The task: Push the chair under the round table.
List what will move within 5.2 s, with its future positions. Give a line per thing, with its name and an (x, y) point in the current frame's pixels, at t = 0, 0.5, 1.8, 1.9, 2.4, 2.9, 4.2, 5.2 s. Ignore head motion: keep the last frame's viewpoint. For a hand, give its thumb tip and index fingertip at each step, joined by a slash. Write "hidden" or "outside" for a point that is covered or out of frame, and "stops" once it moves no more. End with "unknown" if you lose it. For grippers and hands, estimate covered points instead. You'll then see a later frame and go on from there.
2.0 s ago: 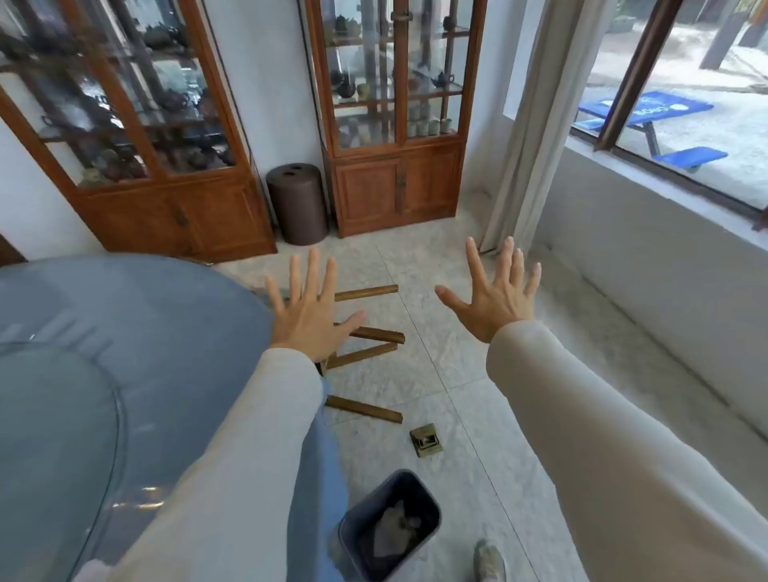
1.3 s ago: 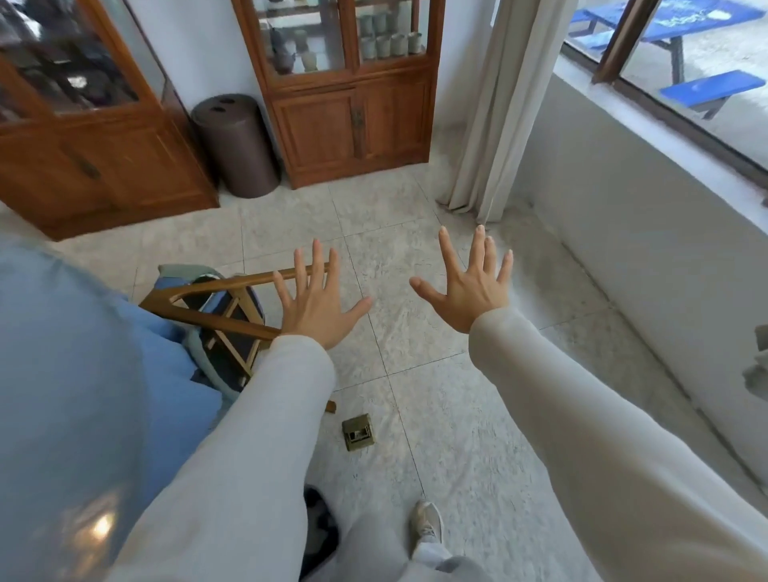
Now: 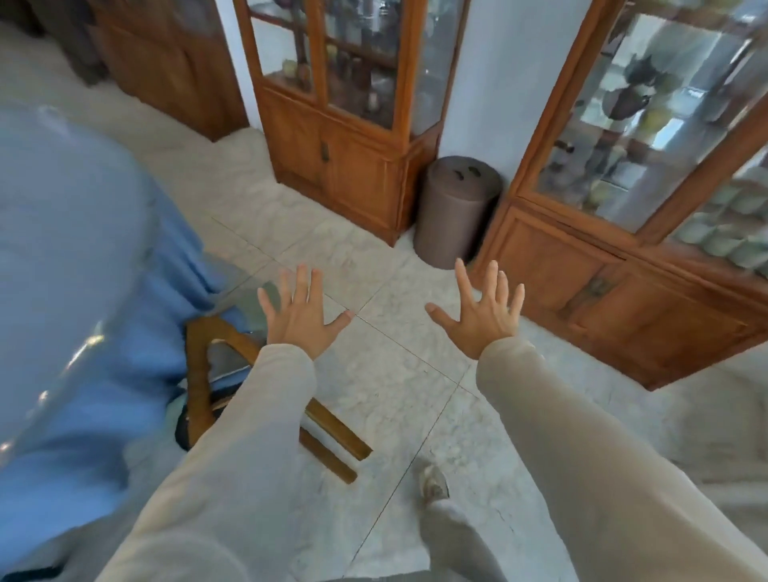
green padded wooden armchair: (226, 366) (226, 366) (226, 366) (226, 366) (233, 360) (237, 330) (327, 280) (350, 373)
left hand: (351, 309)/(314, 270) (328, 262)/(285, 247) (258, 303)/(219, 301) (259, 309)/(219, 301) (269, 306)/(246, 313) (278, 283)/(256, 292) (362, 283)/(329, 276) (401, 415)/(388, 407)
right hand: (431, 303)/(463, 263) (371, 234)/(379, 201) (256, 285)/(243, 269) (259, 297)/(239, 278) (271, 300)/(263, 299) (281, 278)/(275, 271) (371, 273)/(363, 247) (427, 325)/(413, 328)

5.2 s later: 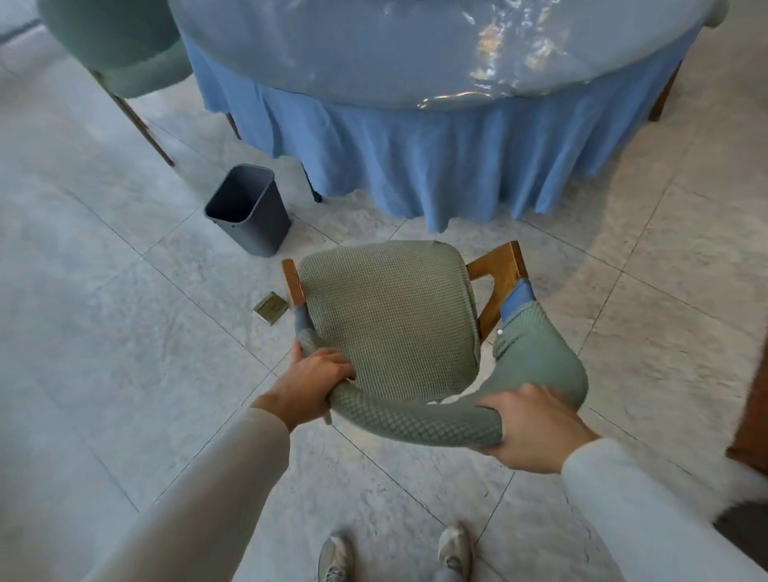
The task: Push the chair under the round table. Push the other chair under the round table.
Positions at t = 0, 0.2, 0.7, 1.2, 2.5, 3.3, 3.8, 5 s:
green padded wooden armchair: (402, 336) (356, 348) (305, 362) (323, 392) (358, 217) (373, 144) (368, 103) (385, 84)
left hand: (344, 403)/(356, 387) (315, 433)/(323, 416) (286, 444)/(300, 432) (339, 471)/(327, 455) (345, 284)/(334, 274) (359, 196)/(349, 188) (369, 149)/(358, 75) (410, 122)/(399, 66)
right hand: (469, 446)/(466, 422) (384, 448)/(402, 424) (344, 463)/(364, 437) (360, 479)/(392, 459) (356, 284)/(387, 277) (367, 195)/(395, 191) (372, 144)/(395, 76) (421, 109)/(450, 49)

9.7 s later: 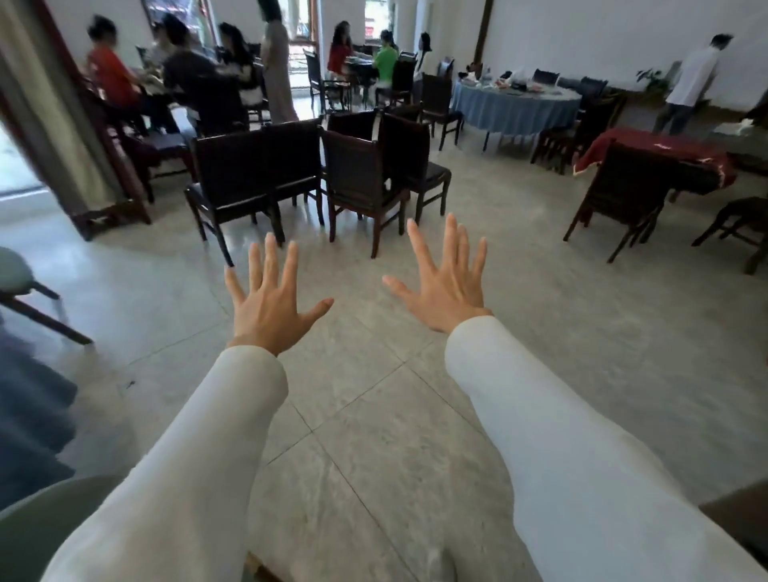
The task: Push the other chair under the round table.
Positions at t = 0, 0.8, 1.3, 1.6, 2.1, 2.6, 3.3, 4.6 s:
green padded wooden armchair: (48, 528) (48, 528) (48, 528) (48, 528) (27, 491) (74, 492) (175, 578) outside
left hand: (331, 299)/(292, 245) (46, 419)/outside (59, 521)/outside (85, 446)/(69, 525) (77, 489)/(60, 514) (157, 478)/(139, 497) outside outside
right hand: (388, 273)/(417, 222) (66, 339)/(32, 301) (14, 497)/outside (39, 496)/outside (28, 524)/(12, 552) (113, 496)/(96, 514) (260, 569)/(248, 561) outside

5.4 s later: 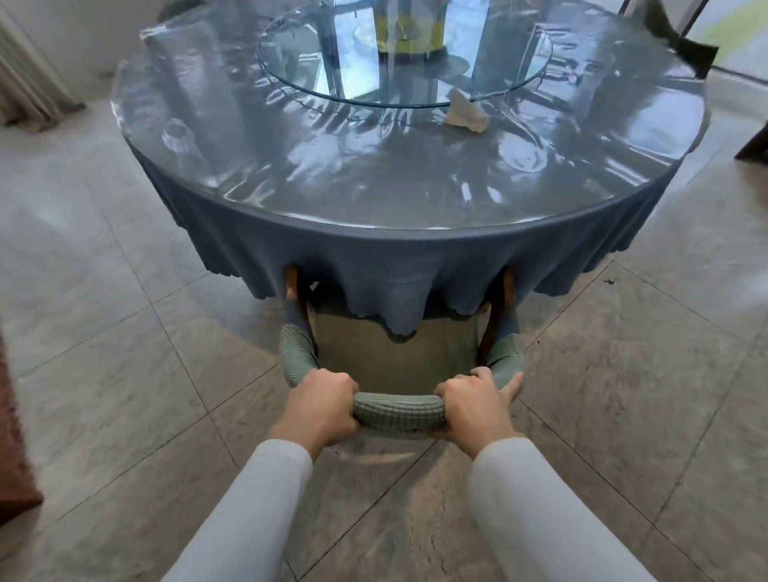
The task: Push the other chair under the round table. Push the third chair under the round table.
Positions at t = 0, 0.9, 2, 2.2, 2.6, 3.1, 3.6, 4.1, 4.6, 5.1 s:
green padded wooden armchair: (398, 366) (401, 372) (347, 292) (356, 279) (365, 261) (362, 259) (374, 266) stops
left hand: (357, 416)/(355, 405) (349, 413)/(338, 410) (314, 301)/(318, 236) (330, 292)/(323, 211) (334, 264)/(332, 194) (329, 255)/(327, 187) (402, 209)/(376, 109) unknown
right hand: (430, 415)/(432, 398) (435, 416)/(445, 406) (389, 309)/(391, 237) (399, 291)/(401, 218) (395, 267)/(401, 201) (379, 266)/(404, 200) (453, 212)/(513, 131) unknown

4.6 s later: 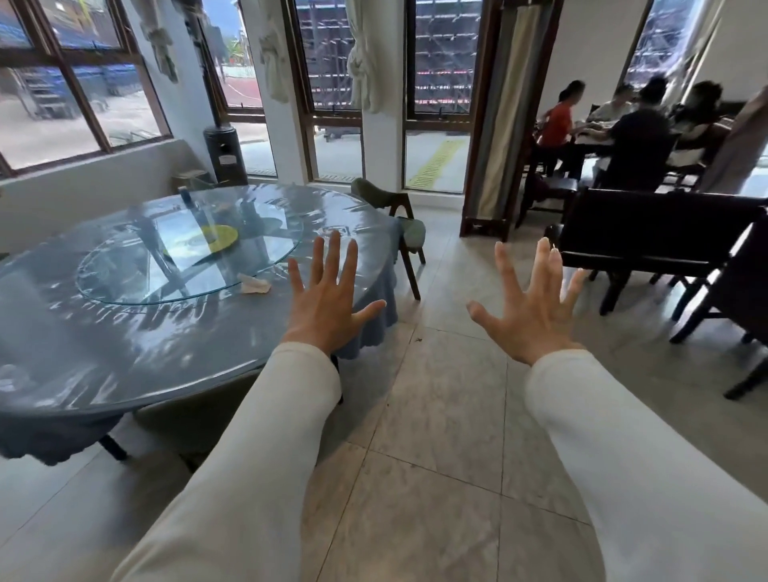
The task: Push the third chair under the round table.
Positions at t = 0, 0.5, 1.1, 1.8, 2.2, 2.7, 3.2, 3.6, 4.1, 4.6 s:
wooden armchair with loose green cover over blue seat: (400, 226) (400, 226) (400, 226) (400, 226) (400, 226) (400, 226) (400, 226) (400, 226) (400, 226) (383, 227)
left hand: (382, 299)/(350, 239) (395, 231)/(374, 190) (420, 183)/(406, 157) (428, 145)/(416, 130) (424, 138)/(413, 124) (417, 145)/(403, 138) (396, 148)/(382, 145) (372, 146)/(362, 147) (384, 173)/(385, 178) (373, 192)/(374, 200)
right hand: (470, 299)/(504, 244) (445, 223)/(468, 188) (455, 176)/(470, 153) (454, 141)/(464, 127) (448, 132)/(456, 119) (429, 131)/(432, 121) (400, 134)/(398, 125) (368, 127)/(360, 119) (370, 163)/(359, 160) (359, 187)/(362, 189)

